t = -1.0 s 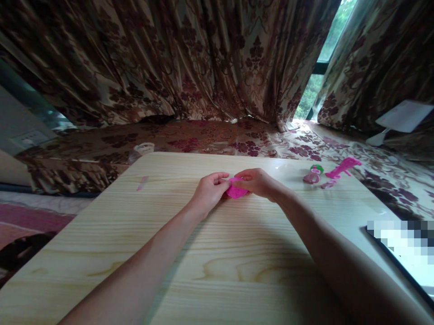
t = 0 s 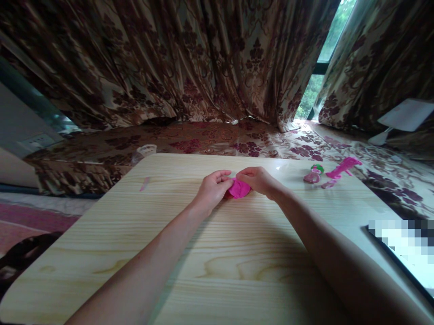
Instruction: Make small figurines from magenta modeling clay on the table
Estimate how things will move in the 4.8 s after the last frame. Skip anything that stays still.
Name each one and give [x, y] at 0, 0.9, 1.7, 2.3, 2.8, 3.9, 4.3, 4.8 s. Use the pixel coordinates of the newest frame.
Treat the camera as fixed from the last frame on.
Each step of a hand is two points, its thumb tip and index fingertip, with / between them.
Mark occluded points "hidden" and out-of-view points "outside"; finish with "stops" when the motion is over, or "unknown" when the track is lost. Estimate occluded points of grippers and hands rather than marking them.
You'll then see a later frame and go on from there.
magenta clay figurine with flat round top: [239, 188] [237, 188] [234, 188] [237, 185] [236, 183] [239, 173] [237, 176] [236, 175]
left hand: [236, 181]/[233, 174] [237, 193]/[235, 172] [239, 197]/[236, 172] [239, 191]/[230, 173] [240, 187]/[236, 184] [238, 178]/[239, 172] [236, 176]/[241, 176] [235, 176]/[240, 177]
right hand: [238, 175]/[237, 179] [246, 197]/[239, 188] [244, 190]/[237, 188] [246, 186]/[241, 186] [245, 184]/[240, 180] [244, 174]/[242, 172] [245, 176]/[239, 170] [246, 177]/[237, 169]

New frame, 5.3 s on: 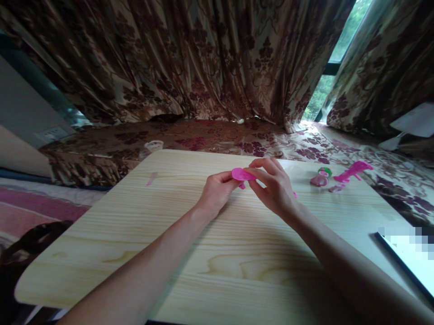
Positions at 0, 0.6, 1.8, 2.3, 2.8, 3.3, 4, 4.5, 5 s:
magenta clay figurine with flat round top: [242, 175] [243, 179] [243, 193] [245, 185] [242, 186] [242, 187] [243, 186] [231, 172] [234, 171]
left hand: [244, 178]/[246, 180] [243, 183]/[246, 184] [242, 182]/[240, 175] [237, 189]/[240, 182] [234, 184]/[236, 183] [242, 183]/[238, 176] [244, 181]/[240, 173] [229, 172]/[231, 167] [229, 173]/[231, 169]
right hand: [252, 178]/[242, 171] [252, 182]/[245, 176] [244, 186]/[241, 180] [246, 181]/[244, 184] [243, 182]/[241, 185] [242, 181]/[242, 185] [242, 180]/[245, 186] [248, 175]/[244, 176] [240, 174]/[238, 175]

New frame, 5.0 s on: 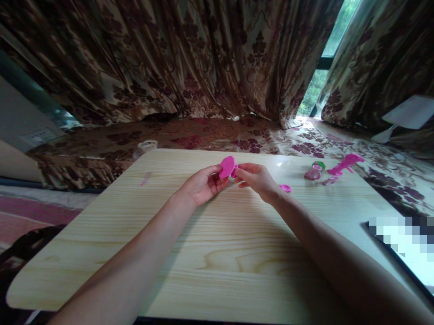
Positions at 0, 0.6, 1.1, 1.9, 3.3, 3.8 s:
magenta clay figurine with flat round top: [228, 168] [225, 168] [228, 174] [229, 172] [233, 181] [233, 181]
left hand: [223, 170]/[225, 166] [221, 167]/[225, 164] [225, 170]/[230, 166] [225, 171]/[229, 167] [220, 187]/[223, 188] [234, 207]/[238, 190]
right hand: [234, 170]/[232, 172] [233, 170]/[231, 169] [238, 167]/[235, 177] [238, 172]/[238, 181] [238, 176]/[234, 176] [239, 175]/[235, 177]

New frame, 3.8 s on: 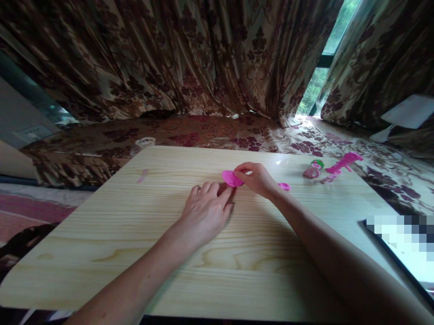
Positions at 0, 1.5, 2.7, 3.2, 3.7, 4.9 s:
magenta clay figurine with flat round top: [232, 179] [230, 180] [232, 180] [235, 169] [238, 171] [242, 182]
left hand: [232, 205]/[236, 187] [235, 204]/[236, 191] [232, 168]/[225, 163] [232, 166]/[235, 158] [235, 169]/[239, 159] [237, 175]/[244, 161]
right hand: [237, 173]/[234, 174] [236, 168]/[230, 168] [252, 176]/[245, 171] [249, 171]/[245, 169] [248, 171]/[244, 171] [250, 176]/[246, 185]

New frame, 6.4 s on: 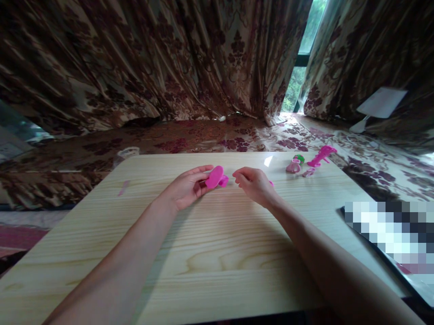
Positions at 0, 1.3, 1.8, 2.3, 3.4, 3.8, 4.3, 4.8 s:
magenta clay figurine with flat round top: [216, 177] [218, 186] [215, 188] [215, 188] [218, 186] stops
small magenta clay lump: [271, 184] [271, 184] [271, 184] [271, 184] [271, 184] [264, 181] [252, 183] [255, 190]
left hand: [212, 176]/[215, 168] [219, 215]/[228, 197] [222, 216]/[224, 200] [222, 216]/[224, 197] [202, 214]/[208, 199] [236, 169]/[239, 164] [256, 183]/[256, 190] [256, 188]/[261, 199]
right hand: [237, 175]/[233, 181] [229, 182]/[218, 183] [227, 195]/[209, 185] [223, 190]/[212, 186] [259, 165]/[244, 161] [261, 182]/[265, 185] [256, 181]/[253, 182] [257, 185]/[254, 187]

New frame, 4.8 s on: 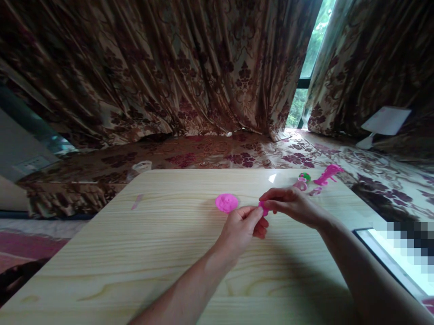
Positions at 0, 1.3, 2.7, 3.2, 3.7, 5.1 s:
magenta clay figurine with flat round top: [227, 202] [298, 189] [324, 181] [355, 199] [356, 201] [353, 201]
left hand: [265, 207]/[270, 219] [293, 186]/[283, 172] [320, 176]/[316, 173] [363, 191]/[355, 183] [365, 178]/[356, 180] [349, 224]/[346, 222]
right hand: [266, 204]/[262, 206] [309, 195]/[302, 198] [355, 186]/[343, 187] [394, 202]/[381, 200] [366, 201]/[350, 195] [327, 190]/[321, 185]

